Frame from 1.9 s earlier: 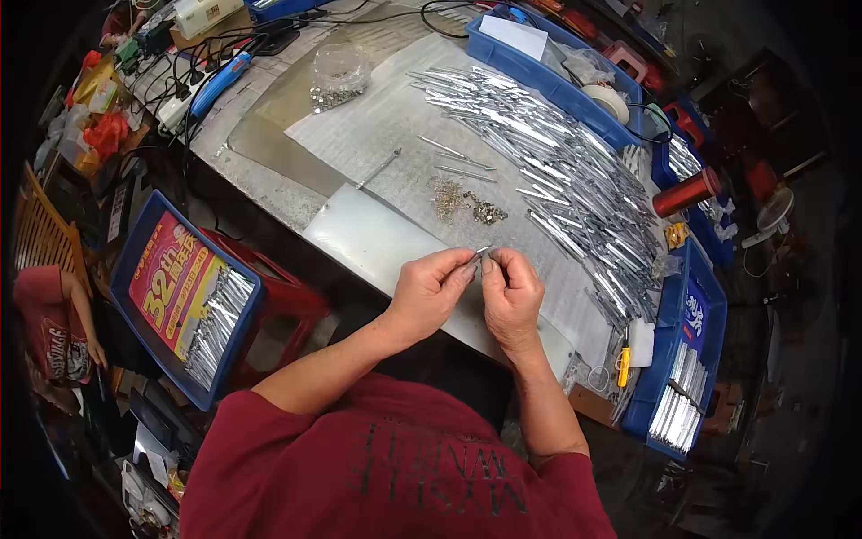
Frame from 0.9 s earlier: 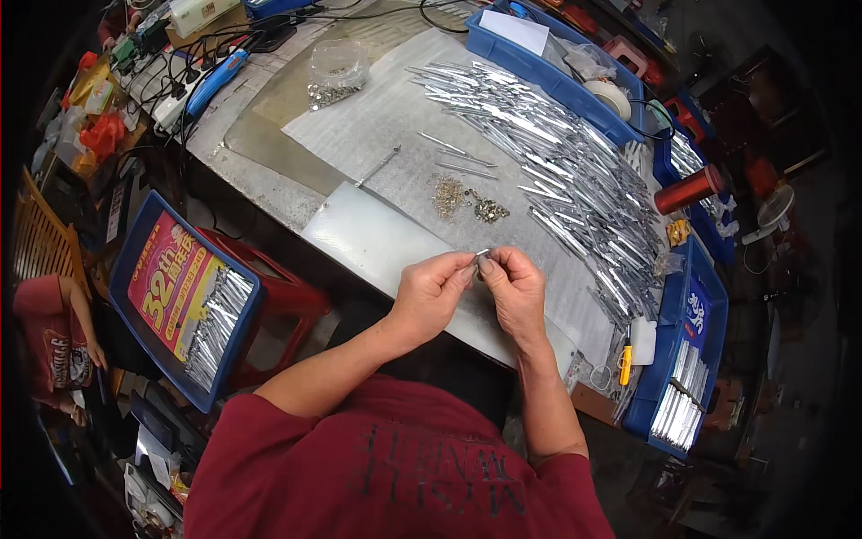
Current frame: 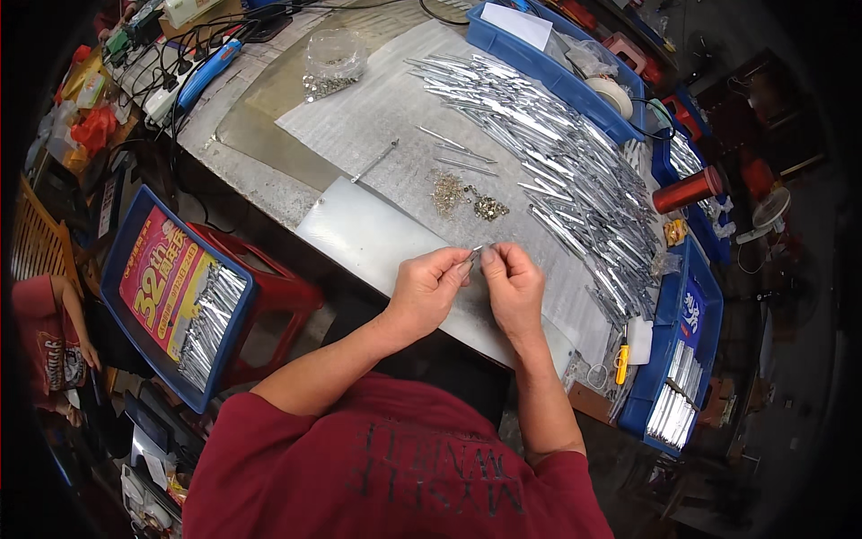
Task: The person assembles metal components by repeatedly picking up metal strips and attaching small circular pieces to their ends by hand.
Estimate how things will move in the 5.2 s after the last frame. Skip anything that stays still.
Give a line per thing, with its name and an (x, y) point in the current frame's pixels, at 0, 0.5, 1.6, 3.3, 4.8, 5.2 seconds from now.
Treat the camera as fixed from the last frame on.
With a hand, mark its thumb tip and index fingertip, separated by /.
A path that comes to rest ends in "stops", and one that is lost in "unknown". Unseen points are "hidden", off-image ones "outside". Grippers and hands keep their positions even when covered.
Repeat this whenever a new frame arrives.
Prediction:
thin silver metal strip: (471, 253) (466, 254) (469, 256) (481, 265) stops
right hand: (485, 251)/(486, 255) (512, 222)/(513, 217) (511, 225)/(512, 223) (493, 264)/(487, 264) (509, 253)/(495, 258) (507, 253)/(499, 251)

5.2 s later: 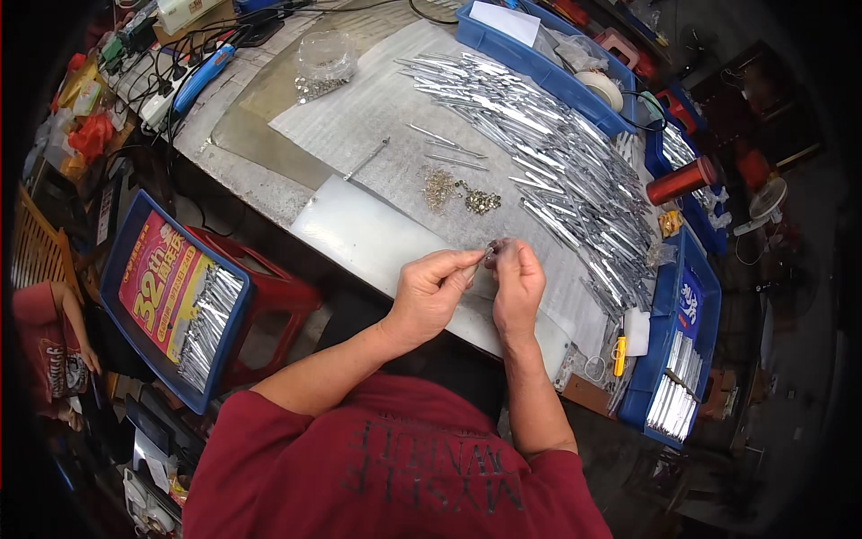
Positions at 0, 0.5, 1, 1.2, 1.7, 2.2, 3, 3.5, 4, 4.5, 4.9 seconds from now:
right hand: (498, 245)/(491, 244) (497, 248)/(494, 243) (490, 253)/(486, 256) (496, 253)/(487, 256) (488, 254)/(488, 256) (493, 256)/(494, 257) (496, 255)/(495, 256) (496, 254)/(489, 258) stops

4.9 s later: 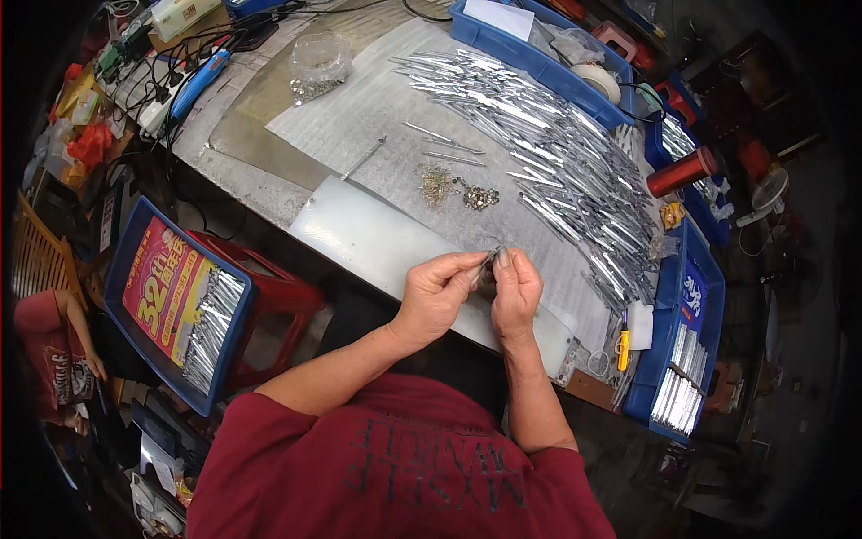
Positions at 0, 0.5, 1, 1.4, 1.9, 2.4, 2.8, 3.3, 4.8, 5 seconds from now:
thin silver metal strip: (486, 259) (486, 261) (479, 262) (455, 292) (514, 307) (481, 297) (512, 281) stops
left hand: (477, 271)/(487, 252) (475, 267)/(487, 250) (462, 272)/(478, 255) (429, 307)/(453, 292) (491, 319)/(507, 304) (457, 318)/(469, 305) (498, 288)/(510, 278) (498, 295)/(510, 284) stops
right hand: (493, 256)/(488, 262) (494, 256)/(492, 259) (533, 258)/(523, 255) (554, 272)/(546, 266) (561, 270)/(552, 265) (561, 270)/(551, 265) (549, 282)/(544, 277) (514, 284)/(513, 284) stops

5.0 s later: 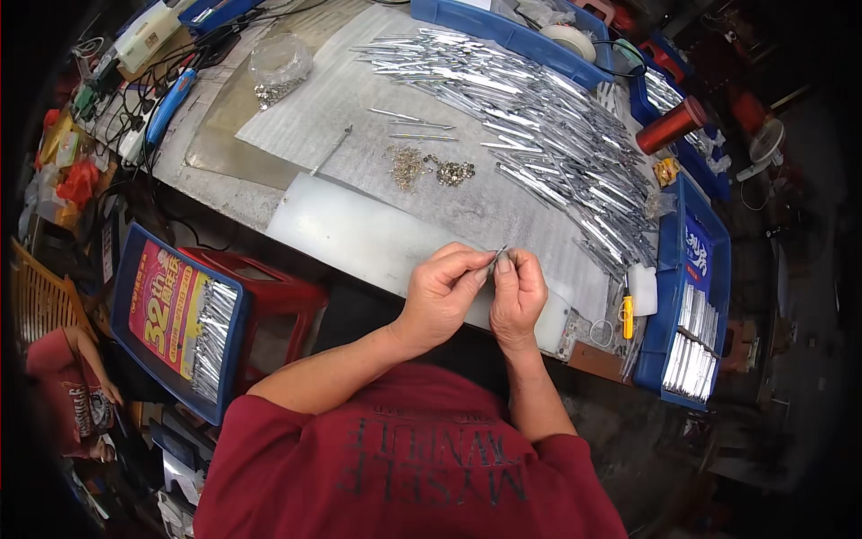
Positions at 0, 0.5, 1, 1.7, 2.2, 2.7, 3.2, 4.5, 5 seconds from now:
thin silver metal strip: (496, 257) (496, 259) (496, 258) (486, 275) (464, 277) (519, 273) (500, 262) (476, 278) (500, 262)
left hand: (481, 272)/(493, 259) (482, 272)/(494, 260) (483, 270)/(495, 255) (464, 300)/(477, 283) (439, 302)/(462, 283) (497, 285)/(512, 272) (488, 275)/(500, 262) (454, 309)/(468, 293) (477, 278)/(493, 266)
right hand: (499, 257)/(499, 260) (500, 257)/(501, 261) (502, 254)/(499, 258) (552, 254)/(551, 246) (556, 257)/(556, 249) (554, 258)/(554, 252) (502, 268)/(504, 265) (547, 261)/(538, 253) (555, 270)/(552, 260)

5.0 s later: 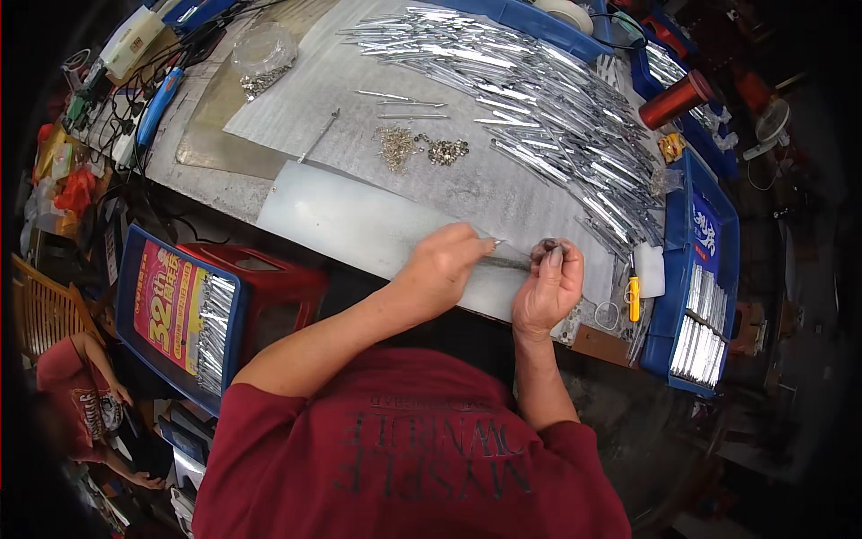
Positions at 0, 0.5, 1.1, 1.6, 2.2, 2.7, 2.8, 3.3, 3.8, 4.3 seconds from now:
thin silver metal strip: (497, 243) (485, 247) (398, 166) (327, 112) (308, 139) stops
thin silver metal strip: (414, 116) (414, 116) (414, 116) (414, 116) (416, 113) (422, 155) (426, 171) (419, 186) stops
left hand: (474, 259)/(490, 246) (476, 260)/(486, 245) (396, 183)/(406, 167) (334, 117)/(336, 109) (405, 112)/(404, 108) (399, 169)/(398, 162) (399, 184)/(399, 179) (394, 198)/(395, 194) stops
right hand: (556, 250)/(553, 239) (492, 250)/(494, 250) (503, 241)/(497, 238) (499, 246)/(493, 240) (509, 240)/(498, 239) (529, 233)/(518, 232) (532, 235)/(520, 233) (481, 289)/(488, 257) (478, 294)/(482, 259) (484, 287)/(487, 256)

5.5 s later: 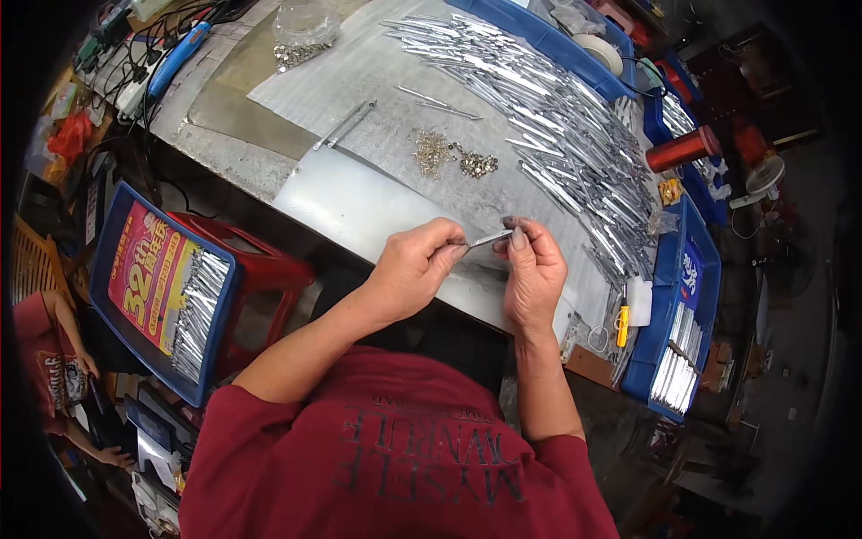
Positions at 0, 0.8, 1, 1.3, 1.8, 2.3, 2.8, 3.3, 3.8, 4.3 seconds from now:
thin silver metal strip: (486, 240) (430, 197) (427, 190) (425, 192) (426, 194) (429, 194) (434, 198) stops
left hand: (461, 248)/(459, 245) (422, 213)/(425, 208) (415, 211)/(421, 201) (415, 212)/(420, 200) (416, 212)/(423, 200) (421, 208)/(426, 199) (424, 212)/(426, 201) (424, 214)/(426, 202) stops
right hand: (518, 233)/(512, 218) (469, 185)/(470, 177) (455, 180)/(455, 174) (450, 180)/(452, 174) (452, 176)/(453, 170) (449, 200)/(448, 204) stops

